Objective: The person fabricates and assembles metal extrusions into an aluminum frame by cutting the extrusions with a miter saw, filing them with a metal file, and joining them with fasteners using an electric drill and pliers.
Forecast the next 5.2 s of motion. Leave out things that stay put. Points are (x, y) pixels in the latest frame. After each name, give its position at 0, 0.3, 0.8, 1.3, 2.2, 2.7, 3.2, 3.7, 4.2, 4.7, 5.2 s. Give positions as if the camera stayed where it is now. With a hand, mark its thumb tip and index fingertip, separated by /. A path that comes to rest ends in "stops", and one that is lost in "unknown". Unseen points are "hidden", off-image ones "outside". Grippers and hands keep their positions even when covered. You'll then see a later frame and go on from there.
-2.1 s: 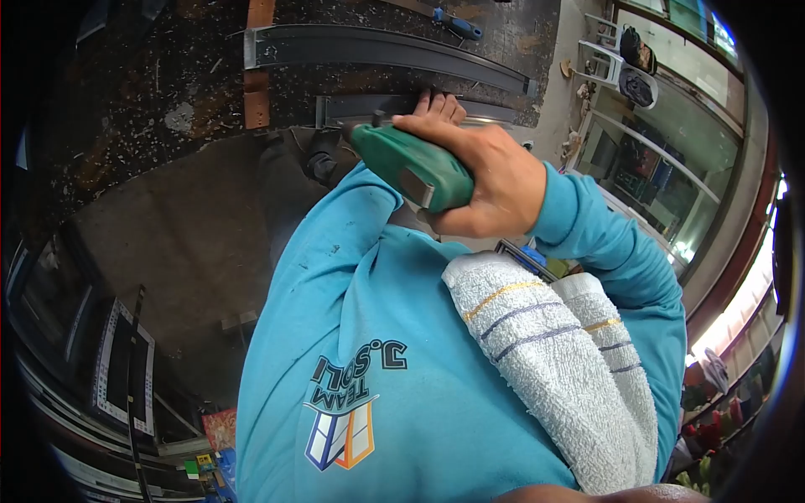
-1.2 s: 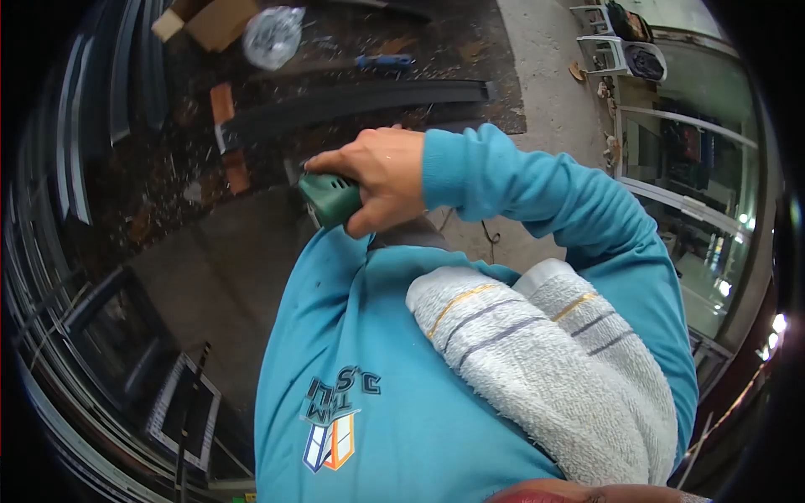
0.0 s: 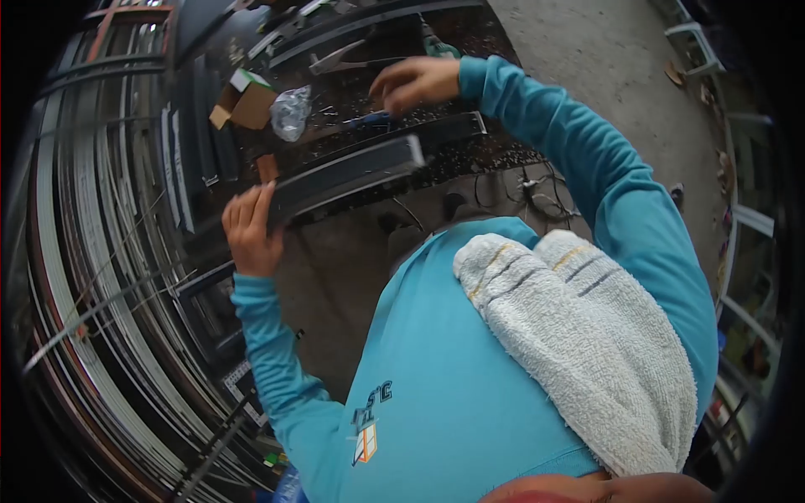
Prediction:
flat metal file with blue handle: (342, 127) (342, 127) hidden hidden (330, 111) (203, 137) (168, 175) (164, 161) (172, 31) (325, 196) (333, 219)
dark gray aluminum extrusion: (321, 184) (302, 105) (338, 64) (304, 103) (187, 212) (229, 179) (215, 181) (221, 176) (260, 153) (176, 215) (224, 210)
left hand: (274, 224)/(273, 182) (303, 127)/(333, 97) (369, 118)/(397, 96) (286, 154)/(172, 152) (182, 225)/(169, 202) (215, 197)/(202, 178) (202, 207)/(185, 190) (205, 206)/(187, 185) (237, 212)/(229, 197) (168, 213)/(180, 202) (216, 212)/(238, 198)
right hand: (390, 109)/(371, 94) (392, 171)/(360, 151) (426, 163)/(404, 143) (398, 172)/(368, 144) (344, 113)/(338, 100) (179, 116)/(178, 116) (144, 174)/(138, 168) (137, 159)/(136, 151) (157, 58)/(168, 42) (353, 218)/(338, 203) (365, 238)/(342, 219)

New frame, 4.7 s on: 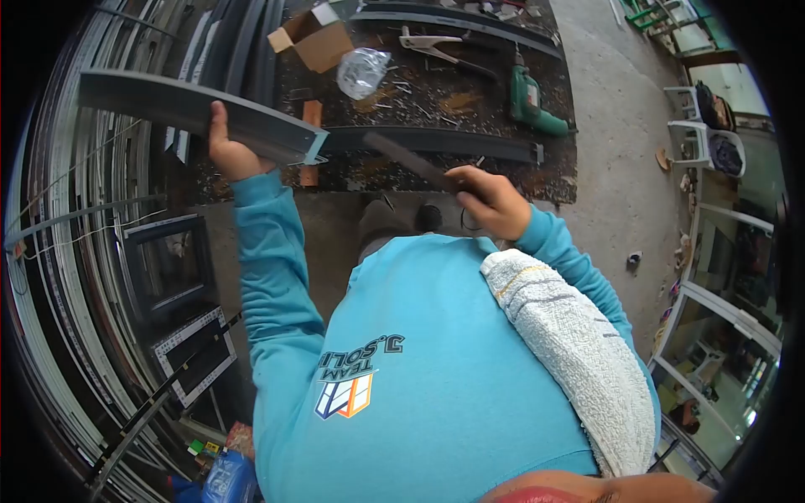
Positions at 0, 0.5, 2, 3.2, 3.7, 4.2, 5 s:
flat metal file with blue handle: (421, 166) (431, 187) (371, 189) (416, 222) (421, 160) (431, 110) (437, 104)
dark gray aluminum extrusion: (214, 114) (279, 136) (241, 164) (230, 211) (249, 139) (242, 111) (242, 111)
left hand: (218, 101)/(236, 97) (285, 130)/(312, 126) (245, 153)/(259, 149) (249, 203)/(262, 193) (253, 183)/(234, 182) (219, 67)/(210, 67) (188, 78)/(171, 88)
right hand: (463, 198)/(449, 177) (480, 221)/(465, 194) (420, 224)/(408, 198) (469, 241)/(453, 230) (435, 189)/(431, 176) (446, 129)/(436, 112) (486, 100)/(490, 81)

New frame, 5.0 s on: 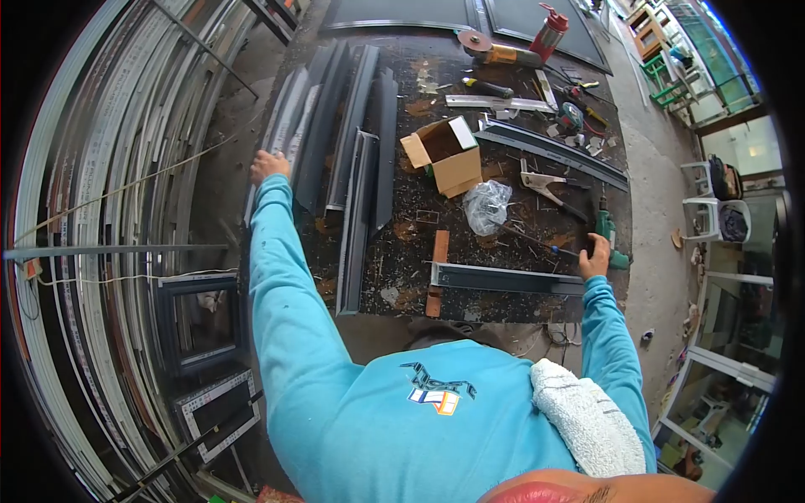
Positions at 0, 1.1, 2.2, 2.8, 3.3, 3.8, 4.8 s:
green electric drill: (606, 238) (669, 320) (615, 343) (616, 341) (616, 351) stops
dark gray aluminum extrusion with printed film: (273, 138) (527, 327) (538, 319) (535, 318) (532, 318) (534, 317) (516, 310)
left hand: (283, 150)/(258, 155) (542, 321)/(536, 320) (555, 317)/(548, 315) stops
right hand: (585, 250)/(591, 233) (671, 317)/(679, 290) (632, 357)/(628, 322) (638, 352)/(625, 321) (631, 366)/(625, 329) (630, 365)/(621, 331) (617, 373)/(596, 336)

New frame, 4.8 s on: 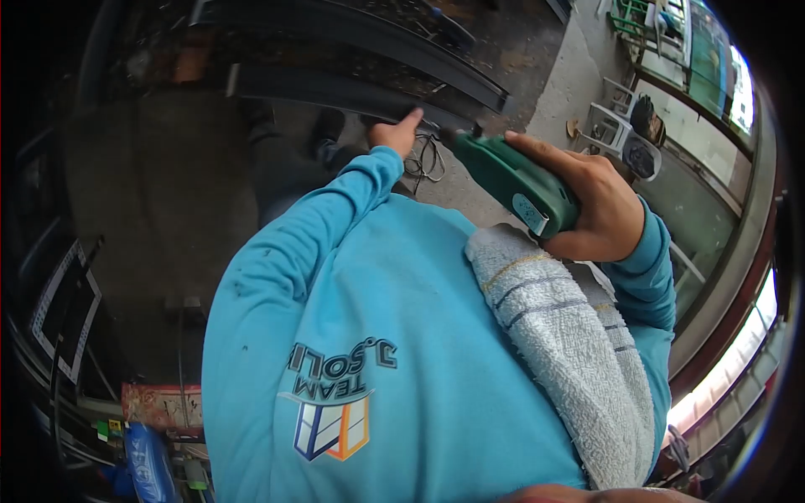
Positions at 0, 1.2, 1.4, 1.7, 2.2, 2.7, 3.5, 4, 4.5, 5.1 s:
green electric drill: (516, 182) (230, 97) (233, 95) (247, 74) (255, 99) (248, 132) (237, 134) (325, 106) (534, 46) (522, 48)
flat metal file with blue handle: (425, 10) (425, 10) (425, 10) (425, 10) (425, 10) (425, 10) (425, 10) (425, 10) (425, 10) outside
dark gray aluminum extrusion with printed film: (352, 94) (314, 88) (314, 88) (306, 90) (333, 93) (342, 93) (349, 92) (284, 86) (372, 112) (26, 197)
left hand: (415, 110)/(405, 116) (364, 92)/(378, 106) (363, 95)/(377, 109) (367, 95)/(381, 109) (378, 96)/(390, 111) (382, 100)/(395, 113) (376, 102)/(388, 113) (358, 89)/(361, 96) (339, 98)/(333, 100) (401, 191)/(233, 66)
right hand: (545, 232)/(511, 134) (235, 144)/(221, 40) (240, 142)/(225, 40) (249, 120)/(236, 30) (260, 145)/(242, 45) (258, 191)/(234, 72) (253, 164)/(214, 79) (385, 201)/(330, 17) (518, 65)/(558, 50) (434, 21)/(435, 2)

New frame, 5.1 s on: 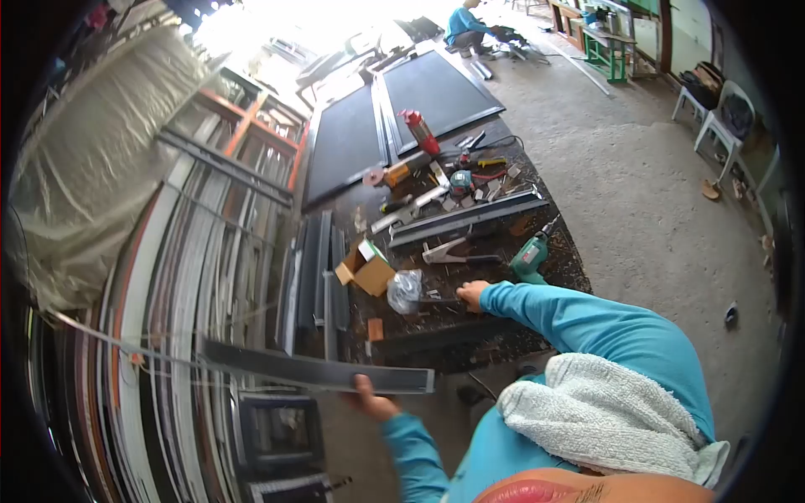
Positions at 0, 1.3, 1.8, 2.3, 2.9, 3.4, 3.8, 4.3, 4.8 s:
flat metal file with blue handle: (447, 301) (477, 337) (483, 356) (462, 352) (491, 318) (426, 311) (437, 313) (445, 344) (449, 337)
dark gray aluminum extrusion with printed film: (321, 373) (357, 324) (334, 334) (367, 333) (337, 352) (361, 331) (376, 334) (364, 314) (368, 315)
left hand: (358, 378)/(347, 369) (364, 319)/(371, 315) (333, 329)/(340, 324) (361, 331)/(367, 328) (341, 346)/(341, 348) (360, 315)/(348, 320) (351, 336)/(365, 307) stops
right hand: (468, 306)/(464, 296) (500, 348)/(493, 345) (520, 360)/(510, 353) (491, 359)/(482, 354) (523, 349)/(520, 349) (453, 356)/(452, 348) (466, 357)/(460, 355) (483, 353)/(493, 355) (489, 344)/(496, 344)

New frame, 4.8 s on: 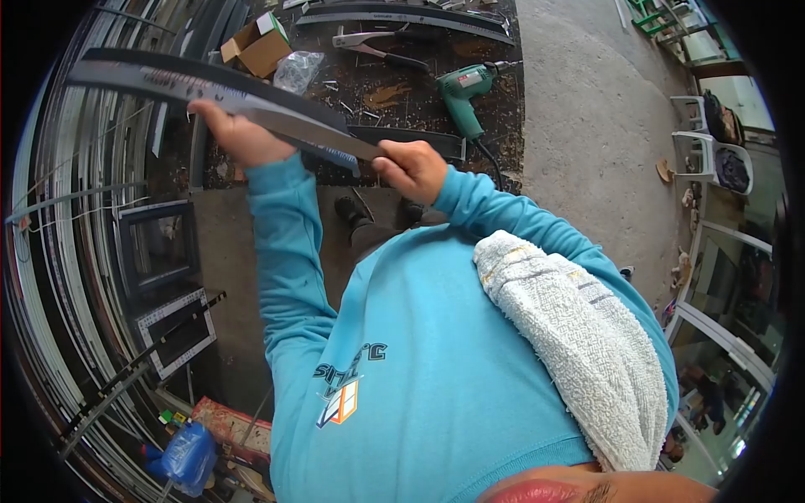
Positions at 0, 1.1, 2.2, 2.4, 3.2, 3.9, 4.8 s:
flat metal file with blue handle: (330, 137) outside (240, 51) (163, 71) (168, 41) outside outside
dark gray aluminum extrusion with printed film: (220, 92) (303, 95) (257, 117) (236, 75) (274, 121) (275, 117) (267, 124)
left hand: (184, 120)/(230, 77) (343, 163)/(324, 135) (159, 135)/(204, 64) (156, 124)/(203, 57) (166, 125)/(200, 60) (178, 129)/(227, 58) (213, 146)/(259, 75)
right hand: (383, 161)/(393, 164) (295, 23)/(288, 15) (313, 123)/(271, 71) (269, 128)/(212, 79) (222, 74)/(220, 50) (255, 74)/(253, 58) (304, 35)/(291, 29)

